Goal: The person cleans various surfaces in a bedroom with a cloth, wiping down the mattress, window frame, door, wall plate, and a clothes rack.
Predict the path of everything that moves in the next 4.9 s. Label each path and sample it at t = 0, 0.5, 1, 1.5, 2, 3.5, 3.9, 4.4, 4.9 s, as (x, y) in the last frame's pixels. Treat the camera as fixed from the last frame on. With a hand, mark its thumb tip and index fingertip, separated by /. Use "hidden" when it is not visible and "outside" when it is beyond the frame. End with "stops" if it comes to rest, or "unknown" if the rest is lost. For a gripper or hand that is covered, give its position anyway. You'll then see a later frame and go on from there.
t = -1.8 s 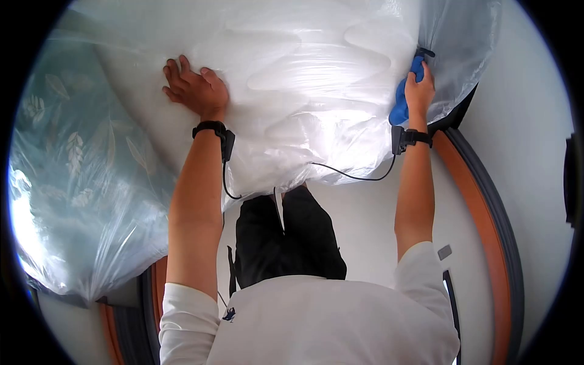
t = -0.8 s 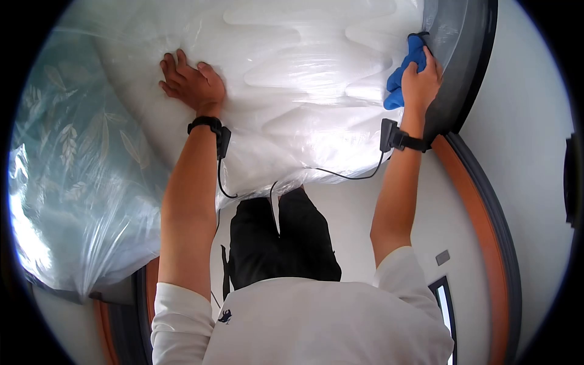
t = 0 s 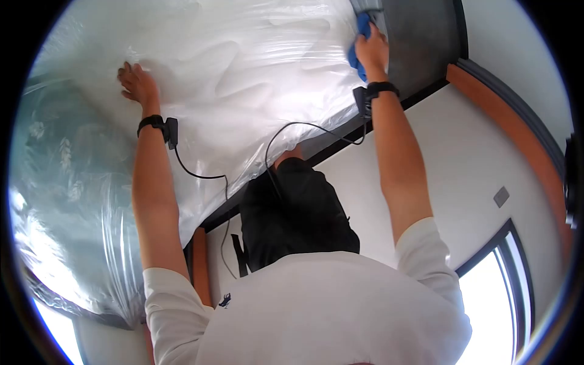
blue and gray cleaning cloth: (364, 47) (210, 80) (238, 95) (313, 68) (236, 131) (322, 96) (308, 107) (362, 67) (365, 65)
left hand: (135, 62)/(121, 64) (152, 133)/(136, 121) (215, 155)/(195, 142) (218, 158)/(194, 143) (216, 159)/(194, 145) (226, 177)/(195, 146) (225, 177)/(194, 147) (225, 178)/(193, 149) (215, 163)/(189, 151)
right hand: (360, 32)/(370, 20) (218, 95)/(206, 77) (236, 103)/(231, 87) (308, 60)/(316, 42) (230, 139)/(219, 126) (309, 96)/(342, 84) (289, 108)/(321, 94) (356, 56)/(375, 52) (371, 60)/(371, 57)

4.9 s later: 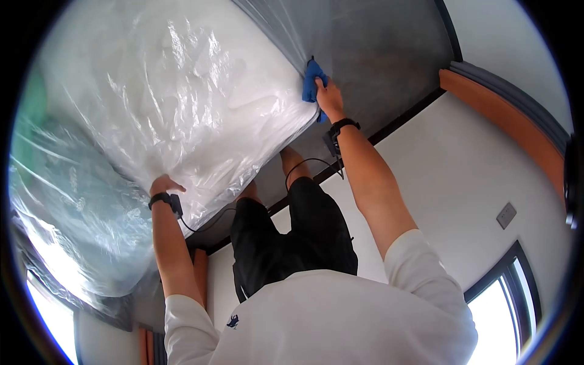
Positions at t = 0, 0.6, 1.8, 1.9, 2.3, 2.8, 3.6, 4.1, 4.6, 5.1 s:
blue and gray cleaning cloth: (315, 85) (261, 94) (258, 53) (252, 61) (374, 246) (369, 329) (332, 341) (374, 331) (368, 336) (304, 344)
left hand: (184, 191)/(167, 180) (230, 85)/(201, 63) (69, 158)/(56, 123) unknown
right hand: (316, 78)/(323, 75) (254, 111)/(250, 91) (264, 52)/(259, 38) (267, 55)/(263, 36) (375, 252)/(395, 244) (353, 332)/(366, 336) (327, 343)/(330, 346) (381, 330)/(379, 334) (364, 333)/(360, 335) (295, 346)/(293, 350)

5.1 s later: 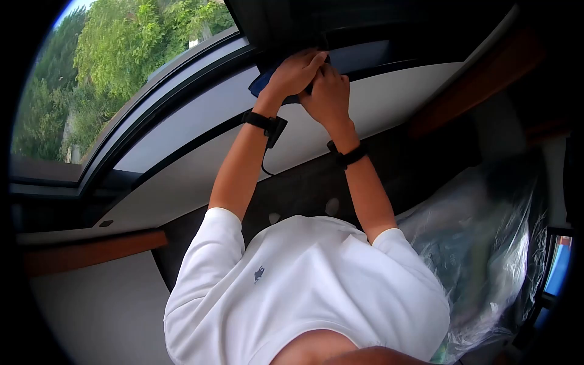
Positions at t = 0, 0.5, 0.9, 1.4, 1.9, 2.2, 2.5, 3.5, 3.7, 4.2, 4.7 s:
blue and gray cleaning cloth: (290, 78) (348, 65) (301, 81) (231, 100) (310, 76) (337, 61) (354, 50) (430, 39) (413, 44) (431, 45) (376, 45)
left hand: (331, 50)/(331, 49) (373, 45)/(374, 55) (297, 58)/(304, 57) (225, 87)/(224, 76) (301, 45)/(304, 43) (324, 32)/(325, 31) (337, 20)/(338, 20) (436, 20)/(421, 14) (404, 21)/(387, 16) (444, 24)/(422, 17) (372, 23)/(354, 15)
right hand: (309, 79)/(320, 64) (356, 66)/(366, 56) (299, 85)/(306, 67) (213, 110)/(215, 94) (290, 69)/(294, 50) (317, 53)/(318, 42) (332, 43)/(332, 32) (417, 28)/(417, 15) (398, 35)/(394, 24) (425, 40)/(424, 24) (351, 41)/(342, 22)

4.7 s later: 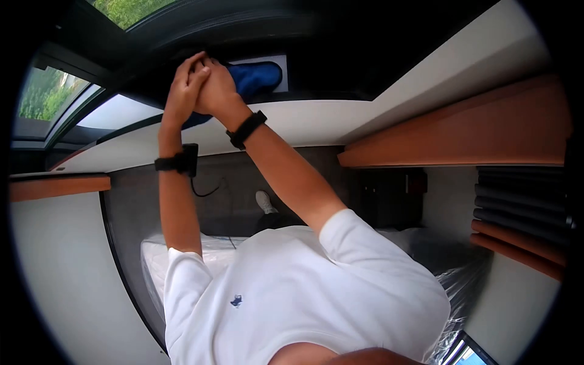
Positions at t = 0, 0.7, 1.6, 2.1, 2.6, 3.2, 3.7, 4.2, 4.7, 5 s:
blue and gray cleaning cloth: (224, 87) (266, 91) (184, 99) (291, 74) (151, 96) (87, 136) (91, 127) (135, 111) (104, 125) (82, 133)
left hand: (205, 66)/(204, 51) (280, 73)/(276, 67) (154, 85)/(161, 83) (285, 88)/(285, 52) (159, 113)/(147, 88) (92, 160)/(78, 133) (99, 146)/(93, 114) (139, 129)/(137, 93) (106, 159)/(103, 127) (87, 148)/(78, 126)
right hand: (188, 87)/(191, 60) (261, 82)/(273, 64) (154, 110)/(156, 91) (285, 70)/(308, 61) (154, 100)/(153, 92) (79, 141)/(79, 136) (90, 143)/(88, 129) (132, 143)/(134, 107) (107, 142)/(110, 115) (79, 130)/(81, 115)

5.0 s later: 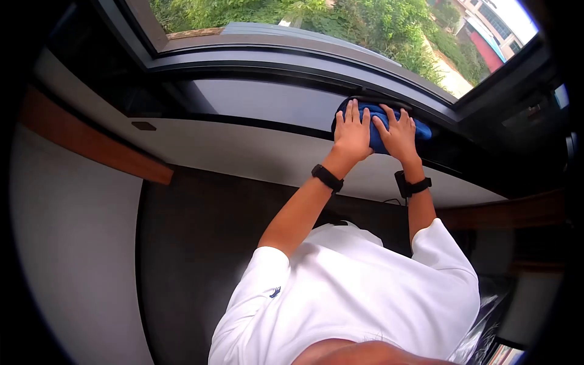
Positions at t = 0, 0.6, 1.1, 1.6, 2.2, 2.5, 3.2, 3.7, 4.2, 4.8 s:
blue and gray cleaning cloth: (379, 125) (250, 93) (239, 86) (183, 82) (181, 87) (219, 88) (339, 115) (291, 105) (185, 98) (289, 113)
left hand: (368, 148)/(364, 107) (234, 122)/(227, 82) (233, 117)/(231, 80) (178, 108)/(179, 74) (179, 115)/(173, 76) (216, 121)/(209, 73) (333, 138)/(337, 92) (294, 125)/(290, 84) (176, 110)/(162, 83) (269, 137)/(271, 82)
right hand: (377, 118)/(384, 103) (238, 98)/(244, 78) (236, 98)/(238, 77) (177, 92)/(181, 81) (168, 99)/(172, 82) (205, 99)/(211, 82) (343, 114)/(343, 106) (279, 84)/(295, 89) (162, 109)/(168, 93) (288, 125)/(285, 104)

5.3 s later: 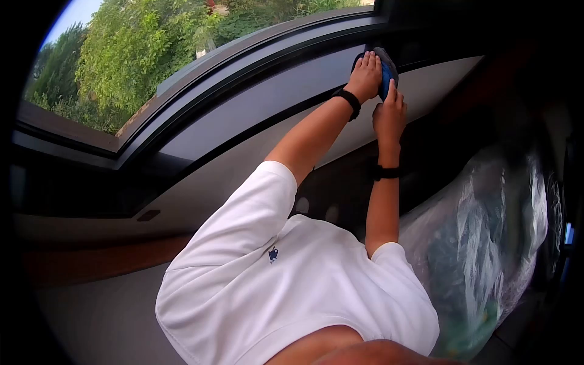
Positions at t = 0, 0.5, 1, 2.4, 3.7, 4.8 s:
blue and gray cleaning cloth: (380, 73) (319, 86) (164, 169) (212, 82) (256, 71) (289, 101)
left hand: (373, 79)/(375, 54) (297, 112)/(298, 79) (134, 192)/(123, 172) (204, 118)/(200, 81) (249, 95)/(239, 59) (278, 122)/(258, 111)
right hand: (386, 101)/(392, 81) (324, 97)/(318, 76) (175, 196)/(157, 173) (218, 109)/(218, 95) (258, 89)/(249, 72) (294, 114)/(282, 94)

